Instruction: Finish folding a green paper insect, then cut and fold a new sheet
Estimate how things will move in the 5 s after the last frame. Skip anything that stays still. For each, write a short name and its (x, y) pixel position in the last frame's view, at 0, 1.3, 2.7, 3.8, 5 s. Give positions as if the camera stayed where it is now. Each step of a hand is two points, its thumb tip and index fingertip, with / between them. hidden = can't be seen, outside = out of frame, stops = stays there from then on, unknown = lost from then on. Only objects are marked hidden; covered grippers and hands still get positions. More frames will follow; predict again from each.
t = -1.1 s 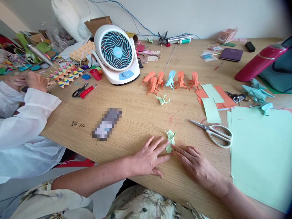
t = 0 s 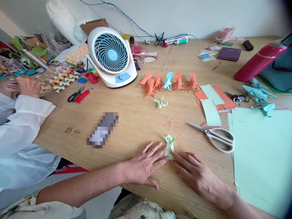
light green origami insect half (long body): (169, 146) (170, 148) (173, 135) (174, 142) (177, 138)
left hand: (160, 190)/(170, 158) (166, 158)/(169, 157) (179, 139)/(172, 138) (179, 151)/(175, 143) (178, 144)/(172, 143)
right hand: (180, 174)/(171, 163) (184, 159)/(176, 155) (176, 139)/(178, 145) (177, 154)/(178, 141) (180, 141)/(181, 141)

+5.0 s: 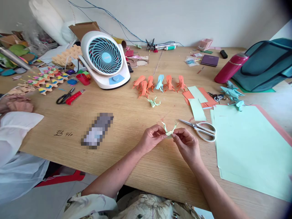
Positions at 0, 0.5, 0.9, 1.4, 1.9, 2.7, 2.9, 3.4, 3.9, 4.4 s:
left hand: (170, 136)/(165, 137) (170, 137)/(165, 136) (170, 136)/(163, 138) (171, 139)/(164, 139) (171, 137)/(166, 138) (168, 134)/(166, 134) (162, 129)/(161, 127) (167, 133)/(165, 133) (167, 134)/(165, 134) (169, 135)/(166, 135)

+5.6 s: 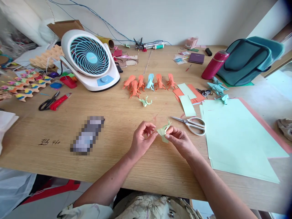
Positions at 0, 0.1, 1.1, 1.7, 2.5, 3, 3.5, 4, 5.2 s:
light green origami insect half (long body): (163, 133) (163, 133) (163, 137) (164, 140) (162, 136) (162, 136) (164, 133) (162, 136) (168, 129)
left hand: (158, 132)/(155, 130) (157, 133)/(156, 127) (160, 138)/(157, 139) (161, 139)/(165, 129) (159, 139)/(159, 133) (161, 139)/(159, 135) (160, 135)/(157, 134) (160, 137)/(159, 127) (142, 103)/(150, 104)
right hand: (165, 135)/(166, 137) (165, 135)/(166, 138) (164, 136)/(165, 140) (165, 136)/(167, 142) (162, 141)/(162, 137) (161, 141)/(163, 138) (164, 137)/(164, 135) (162, 139)/(162, 137) (169, 133)/(167, 129)

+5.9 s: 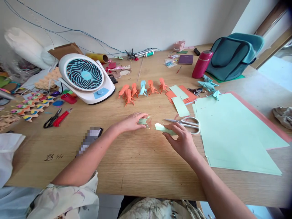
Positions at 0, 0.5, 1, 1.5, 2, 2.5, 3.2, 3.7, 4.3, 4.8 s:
light green origami insect half (long body): (164, 129) (163, 129) (160, 130) (159, 132) (160, 133) (159, 133) (161, 133) (162, 134) (162, 133) (159, 133)
light green origami insect half (with legs): (144, 122) (143, 124) (149, 128) (152, 131) (154, 131) (153, 131) (154, 131) (154, 132) (153, 132) (151, 132)
left hand: (146, 127)/(149, 118) (146, 127)/(148, 121) (151, 132)/(154, 123) (153, 134)/(157, 127) (155, 135)/(158, 129) (155, 135)/(158, 128) (155, 135)/(157, 128) (155, 134)/(156, 132) (157, 137)/(157, 132) (154, 136)/(156, 128)
right hand: (165, 133)/(164, 130) (165, 132)/(162, 129) (166, 133)/(163, 130) (164, 134)/(161, 132) (161, 136)/(160, 132) (162, 136)/(158, 131) (164, 138)/(157, 131) (164, 138)/(157, 132) (165, 137)/(156, 132) (163, 136)/(157, 129)

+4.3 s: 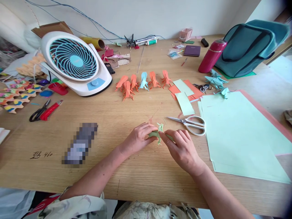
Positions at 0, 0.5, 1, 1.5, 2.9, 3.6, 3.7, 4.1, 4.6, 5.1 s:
left hand: (159, 138)/(159, 132) (155, 137)/(159, 128) (155, 135)/(159, 128) (156, 135)/(161, 126) (150, 136)/(156, 131) (151, 137)/(154, 130) (152, 136)/(155, 129) (152, 137)/(156, 130) (153, 138)/(159, 132) (152, 136)/(158, 132)
right hand: (168, 139)/(158, 133) (166, 137)/(159, 129) (165, 137)/(159, 130) (164, 136)/(160, 130) (162, 138)/(157, 133) (165, 136)/(159, 131) (165, 136)/(159, 132) (164, 137)/(158, 133) stops

